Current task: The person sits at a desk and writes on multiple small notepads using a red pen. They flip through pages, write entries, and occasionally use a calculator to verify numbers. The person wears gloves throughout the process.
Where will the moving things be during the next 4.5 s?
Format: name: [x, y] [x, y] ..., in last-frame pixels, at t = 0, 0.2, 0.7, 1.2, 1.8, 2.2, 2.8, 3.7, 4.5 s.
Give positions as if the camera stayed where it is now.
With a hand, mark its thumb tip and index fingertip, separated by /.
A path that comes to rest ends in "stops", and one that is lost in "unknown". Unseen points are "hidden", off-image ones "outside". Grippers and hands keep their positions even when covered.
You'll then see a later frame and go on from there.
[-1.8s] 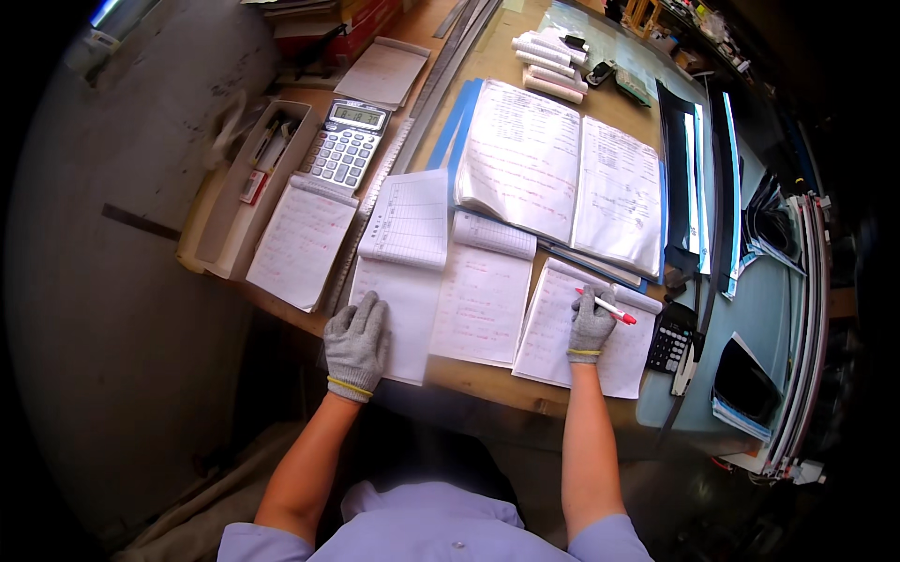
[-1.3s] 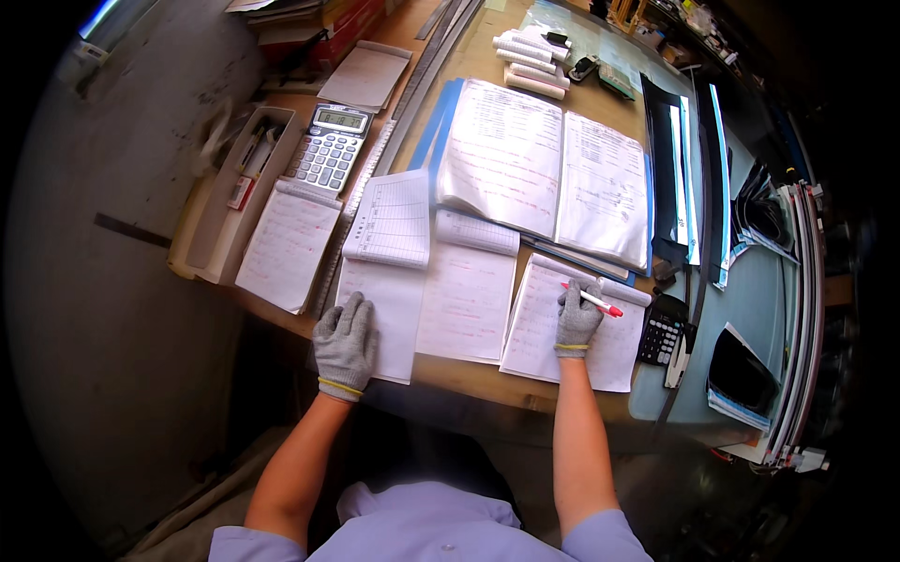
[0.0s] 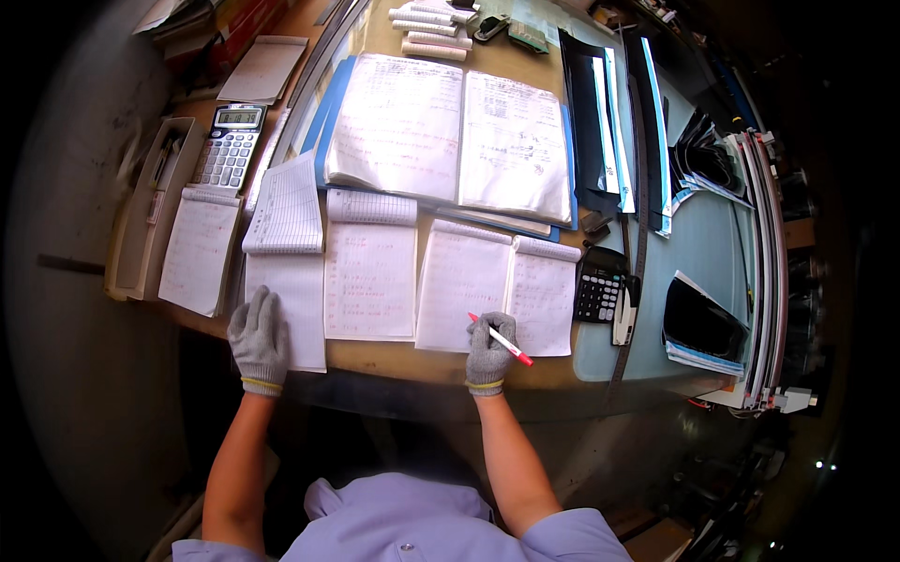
left hand: [277, 323]/[268, 295] [278, 324]/[269, 296] [281, 323]/[272, 296] [281, 323]/[275, 309] [291, 341]/[274, 310] [288, 340]/[274, 309] [284, 341]/[271, 310] [285, 343]/[274, 319] [281, 340]/[273, 319]

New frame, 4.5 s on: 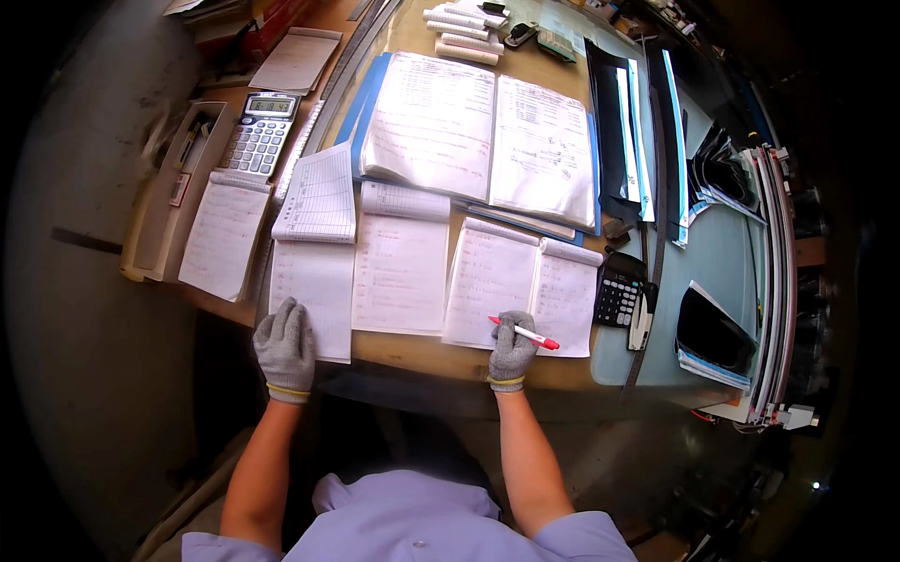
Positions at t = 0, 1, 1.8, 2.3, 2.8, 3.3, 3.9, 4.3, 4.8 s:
red and white pen: [525, 333] [522, 331] [433, 286] [357, 249] [357, 337] [360, 338] [358, 339] [405, 262] [457, 322]
right hand: [505, 317]/[503, 318] [504, 319]/[501, 325] [421, 270]/[416, 259] [339, 254]/[346, 246] [352, 336]/[348, 331] [356, 343]/[350, 334] [353, 340]/[349, 332] [390, 259]/[392, 240] [438, 307]/[447, 304]

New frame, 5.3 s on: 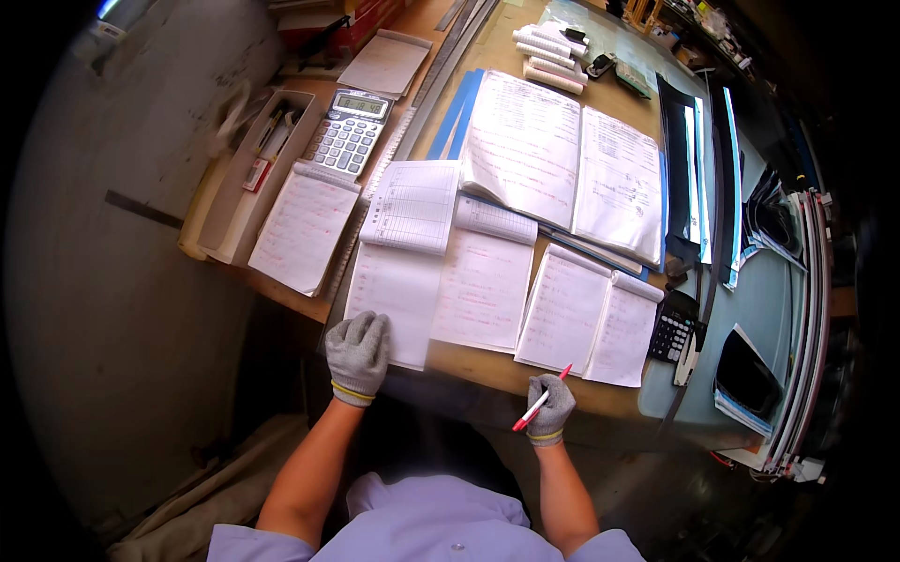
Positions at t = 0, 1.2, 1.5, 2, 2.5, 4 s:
red and white pen: [543, 398] [535, 399] [534, 399] [536, 398] [535, 397] [439, 357]
right hand: [531, 379]/[538, 382] [525, 380]/[534, 383] [524, 378]/[533, 384] [525, 379]/[534, 383] [525, 380]/[532, 378] [422, 362]/[427, 344]

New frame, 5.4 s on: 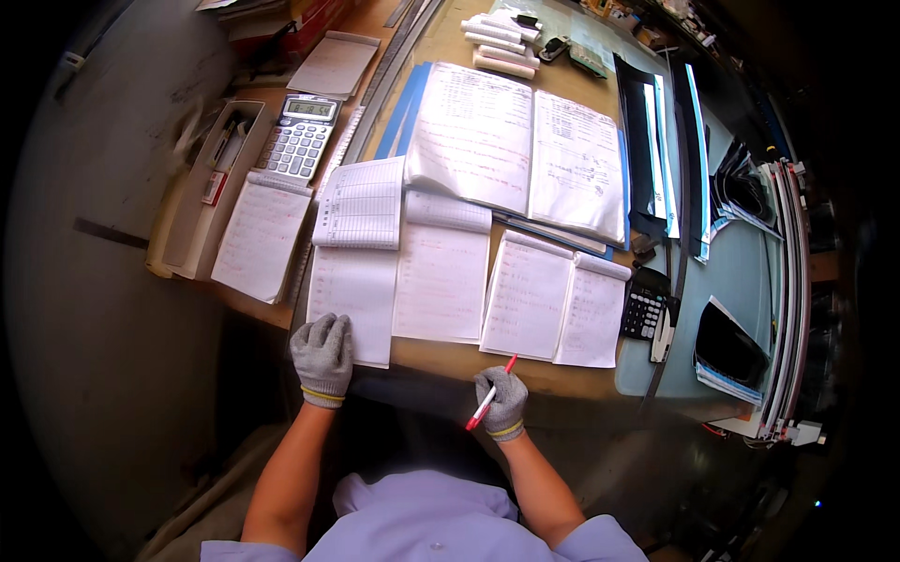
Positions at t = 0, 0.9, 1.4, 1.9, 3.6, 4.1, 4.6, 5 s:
red and white pen: [491, 393] [493, 391] [491, 391] [499, 388] [391, 345] [392, 346] [433, 277] [472, 352]
left hand: [344, 335]/[343, 318] [336, 333]/[336, 316] [339, 333]/[338, 317] [338, 341]/[337, 323] [348, 354]/[348, 342] [348, 354]/[347, 341] [349, 350]/[346, 332] [347, 352]/[345, 332]
right hand: [477, 378]/[485, 378] [481, 373]/[489, 374] [481, 373]/[489, 373] [485, 373]/[493, 372] [380, 342]/[380, 335] [385, 341]/[382, 335] [417, 269]/[417, 264] [454, 336]/[465, 334]

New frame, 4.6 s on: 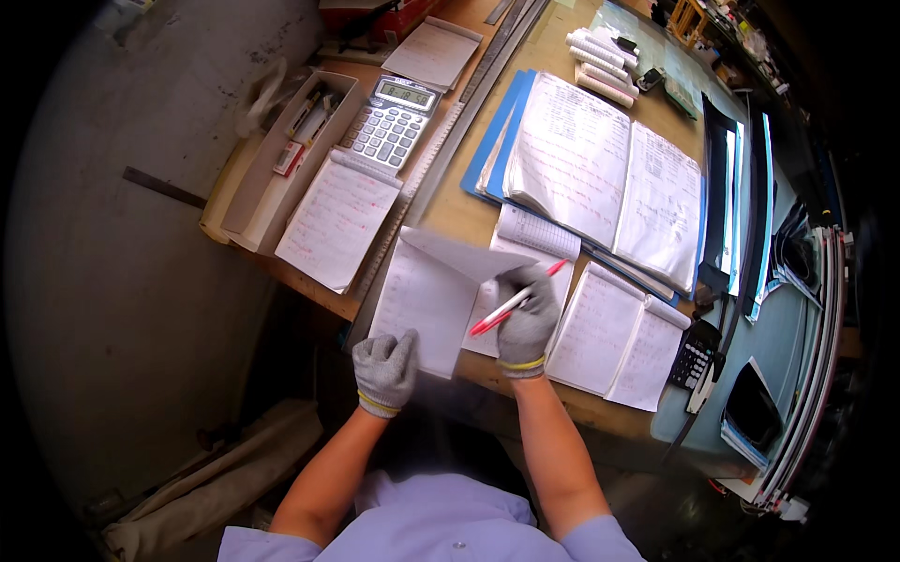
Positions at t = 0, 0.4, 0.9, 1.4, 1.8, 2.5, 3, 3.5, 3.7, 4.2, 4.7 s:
red and white pen: [517, 298] [534, 376] [534, 405] [532, 389] [477, 263] [461, 365] [449, 370] [514, 345] [485, 405] [556, 419] [622, 368]
right hand: [501, 287]/[505, 282] [520, 357]/[532, 358] [522, 391]/[532, 391] [514, 369]/[528, 365] [465, 274]/[468, 255] [448, 355]/[454, 351] [447, 362]/[440, 344] [496, 328]/[510, 322] [468, 389]/[482, 382] [544, 402]/[560, 385] [615, 345]/[617, 340]

